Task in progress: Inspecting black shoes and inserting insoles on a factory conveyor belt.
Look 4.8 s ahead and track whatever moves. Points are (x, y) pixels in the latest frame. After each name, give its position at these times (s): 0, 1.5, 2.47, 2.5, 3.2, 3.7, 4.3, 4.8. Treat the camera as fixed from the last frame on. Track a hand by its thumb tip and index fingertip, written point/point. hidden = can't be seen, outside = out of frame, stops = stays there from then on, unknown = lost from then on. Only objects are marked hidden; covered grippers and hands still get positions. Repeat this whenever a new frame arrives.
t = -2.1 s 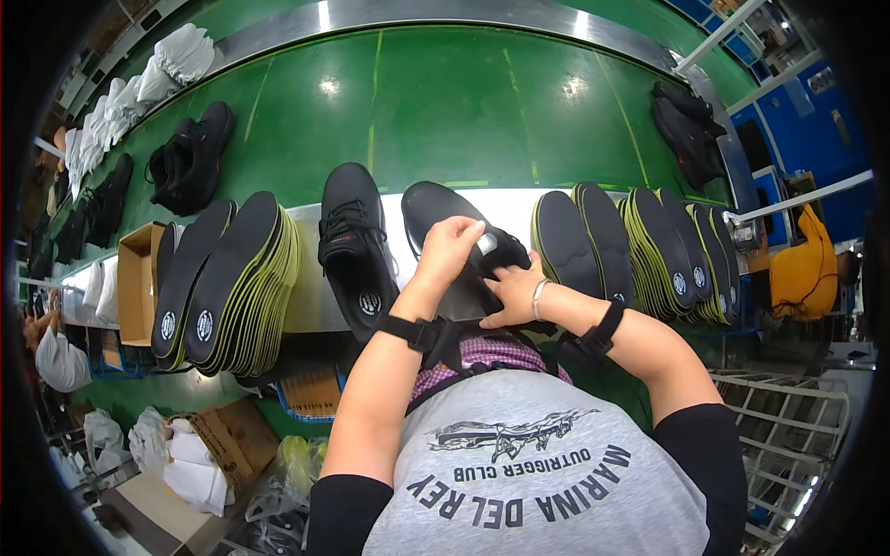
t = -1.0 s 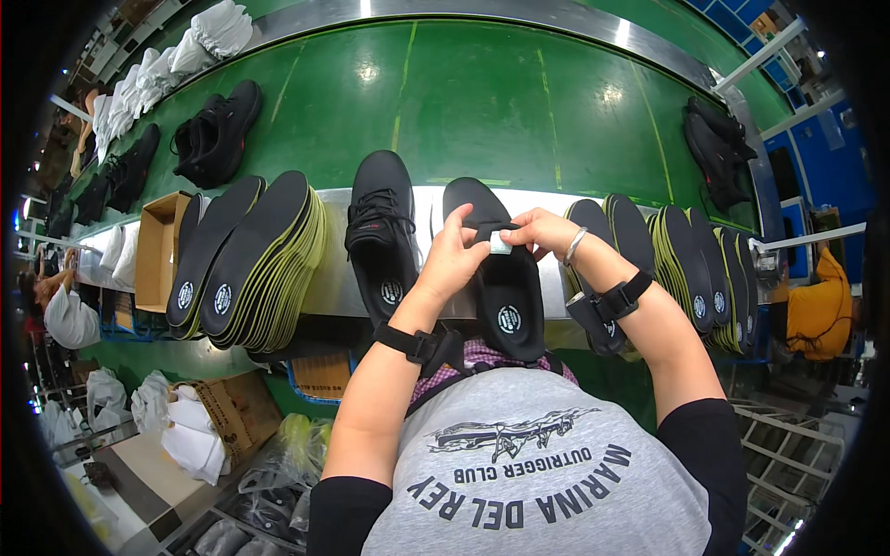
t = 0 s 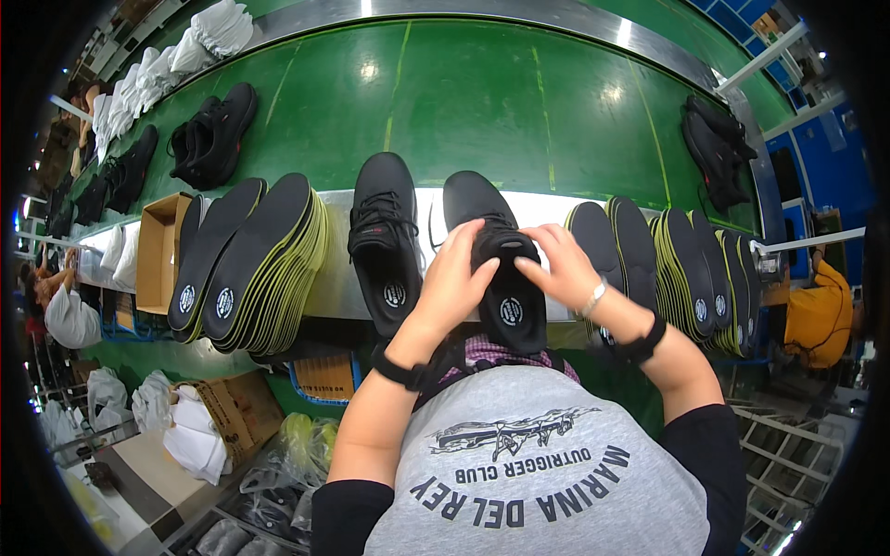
black sneaker: (494, 257) (499, 208) (499, 208) (499, 208) (499, 219) (501, 219) (478, 211) (431, 121)
black sneaker: (385, 239) (441, 272) (443, 271) (444, 270) (436, 258) (438, 240) (421, 182) (378, 110)
left hand: (489, 261)/(476, 225) (430, 243)/(431, 224) (434, 241)/(434, 215) (434, 241)/(434, 215) (420, 238)/(422, 220) (493, 287)/(466, 231) (444, 204)/(438, 169) (447, 142)/(442, 123)
right hand: (521, 266)/(523, 236) (443, 240)/(448, 234) (445, 231)/(448, 235) (444, 231)/(448, 235) (508, 241)/(503, 228) (513, 325)/(524, 308) (790, 498)/(804, 496) (762, 531)/(762, 533)

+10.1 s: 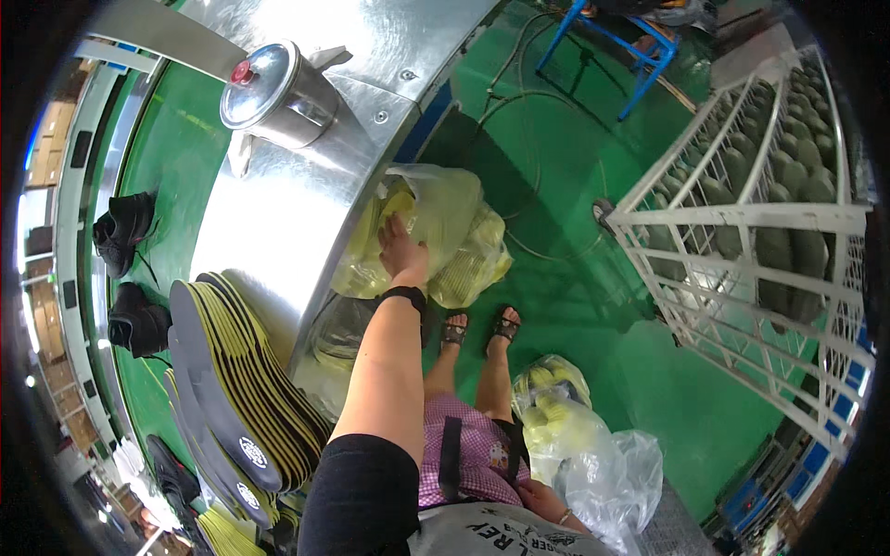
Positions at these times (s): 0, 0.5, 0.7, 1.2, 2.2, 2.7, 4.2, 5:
black sneaker: (139, 321) (139, 321) (139, 321) (139, 321) (139, 321) (135, 348) (137, 456) (226, 503)
black sneaker: (122, 232) (122, 232) (122, 232) (122, 232) (122, 232) (122, 232) (109, 430) (211, 518)
clear plastic bag of insoles: (414, 227) (410, 228) (413, 225) (409, 216) (373, 301) (373, 301) hidden hidden
left hand: (419, 243)/(393, 213) (418, 269)/(416, 259) (417, 239)/(417, 235) (467, 266)/(468, 248) (300, 533)/(302, 534) (169, 358)/(139, 333) (112, 442)/(119, 436) (254, 547)/(242, 534)
right hand: (519, 488)/(514, 486) (556, 477)/(552, 474) (560, 438)/(558, 435) (449, 249)/(448, 203) (574, 337)/(570, 334) (562, 384)/(558, 382) (542, 388)/(548, 380) (476, 383)/(484, 379)

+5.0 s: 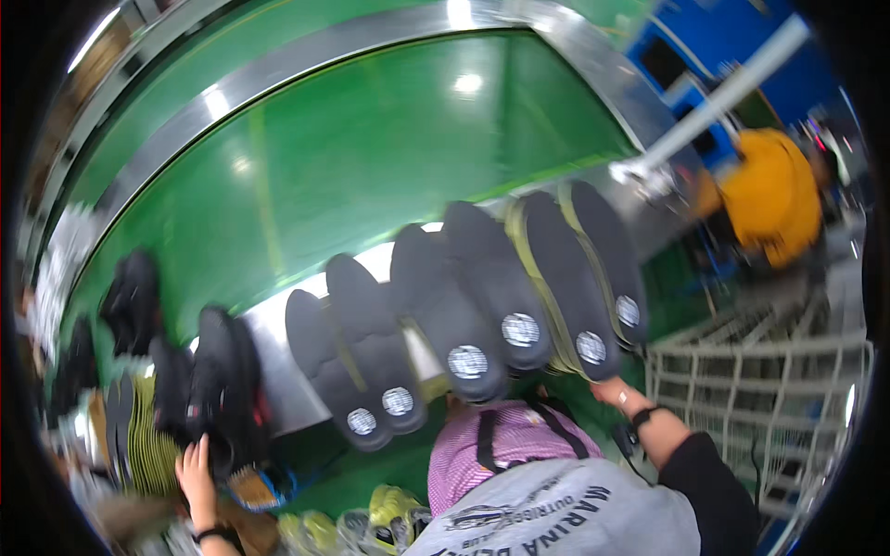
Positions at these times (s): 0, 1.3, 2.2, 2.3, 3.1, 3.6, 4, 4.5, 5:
clear plastic bag of insoles: hidden (621, 272) (617, 273) (619, 270) (620, 268) (644, 265) (644, 268) (638, 271) (630, 268)
stack of black and yellow insoles: hidden hidden hidden hidden hidden (564, 304) (560, 312) (552, 321) (575, 316)
left hand: (205, 465)/(198, 437) (577, 315)/(578, 289) (578, 300)/(571, 284) (582, 293)/(578, 268) (574, 291)/(582, 272) (585, 310)/(584, 280) (575, 318)/(576, 286) (567, 324)/(569, 298) (600, 308)/(596, 295)
right hand: (591, 388)/(592, 389) (602, 303)/(612, 286) (616, 291)/(614, 285) (618, 290)/(616, 284) (628, 286)/(626, 277) (649, 299)/(644, 291) (647, 300)/(643, 290) (643, 307)/(640, 296) (626, 295)/(626, 283)

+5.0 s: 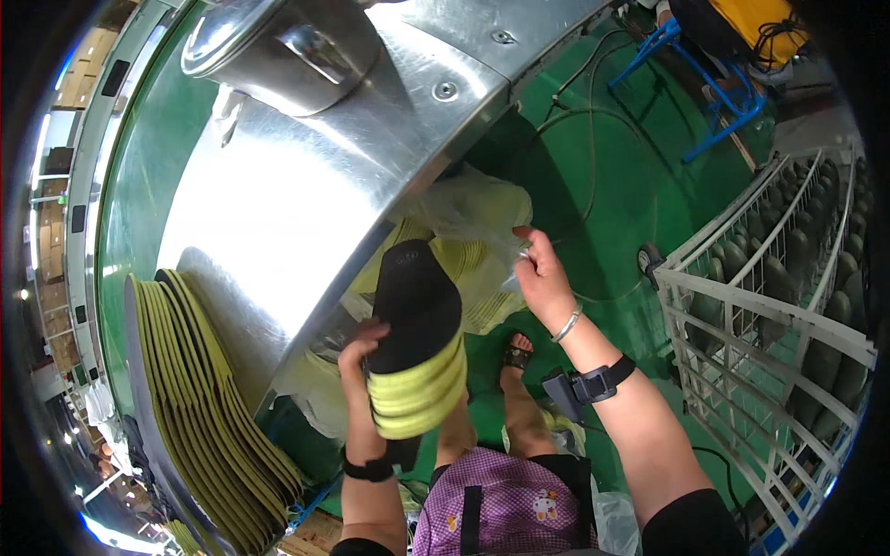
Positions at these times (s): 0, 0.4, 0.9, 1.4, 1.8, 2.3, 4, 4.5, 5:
clear plastic bag of insoles: (459, 236) (433, 254) (433, 251) (433, 251) (466, 240) (484, 263) (445, 277) stops
stack of black and yellow insoles: (416, 338) (413, 422) (509, 350) (491, 360) (449, 388) (285, 269) (201, 275) stops
left hand: (395, 360)/(374, 342) (366, 387)/(386, 367) (427, 318)/(475, 298) (501, 395)/(442, 327) (418, 445)/(398, 356) (172, 271)/(207, 231) (474, 305)/(463, 295) (514, 296)/(483, 259) (493, 293)/(475, 266)
right hand: (518, 261)/(514, 234) (507, 278)/(492, 270) (512, 335)/(501, 335) (499, 335)/(500, 331) (533, 291)/(513, 311) (523, 298)/(522, 317) (547, 317)/(548, 296) stops

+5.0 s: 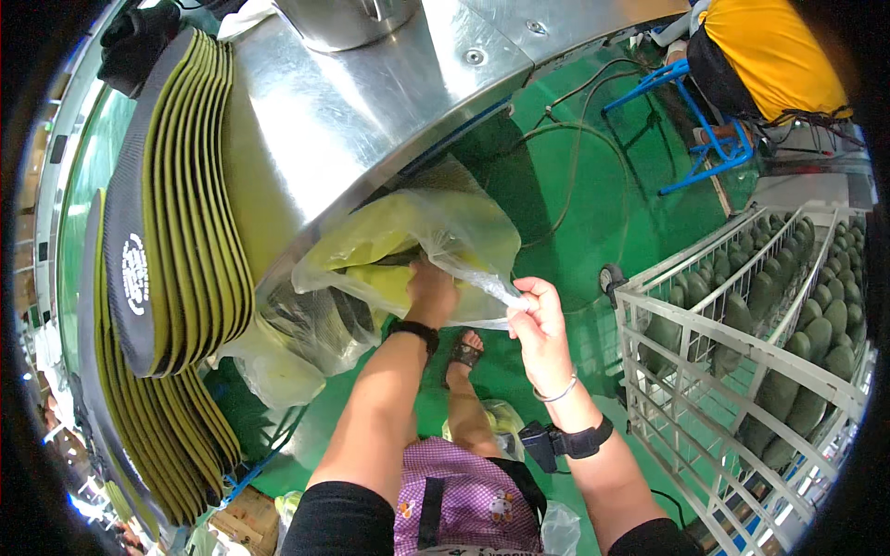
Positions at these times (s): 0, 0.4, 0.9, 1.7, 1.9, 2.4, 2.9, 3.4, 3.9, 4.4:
clear plastic bag of insoles: (417, 250) (425, 255) (424, 257) (407, 282) (407, 282) (407, 282) (407, 282) (407, 282) (407, 282) (428, 254)
stack of black and yellow insoles: (174, 206) (174, 206) (174, 206) (174, 206) (174, 206) (174, 206) (174, 206) (170, 245) (258, 286) (273, 272)
stack of black and yellow insoles: (396, 275) (364, 293) (339, 304) (450, 468) (486, 427) (424, 198) (300, 105) (283, 147) (254, 167) (176, 227)
left hand: (456, 284)/(442, 254) (386, 334)/(378, 294) (335, 343)/(319, 304) (373, 543)/(409, 515) (303, 479)/(279, 426) (190, 372)/(190, 306) (117, 401)/(160, 259) (172, 481)/(186, 306) (147, 453)/(158, 330) (391, 376)/(382, 350)
right hand: (510, 313)/(514, 288) (503, 312)/(504, 288) (484, 319)/(473, 313) (460, 528)/(395, 443) (504, 508)/(460, 416) unknown

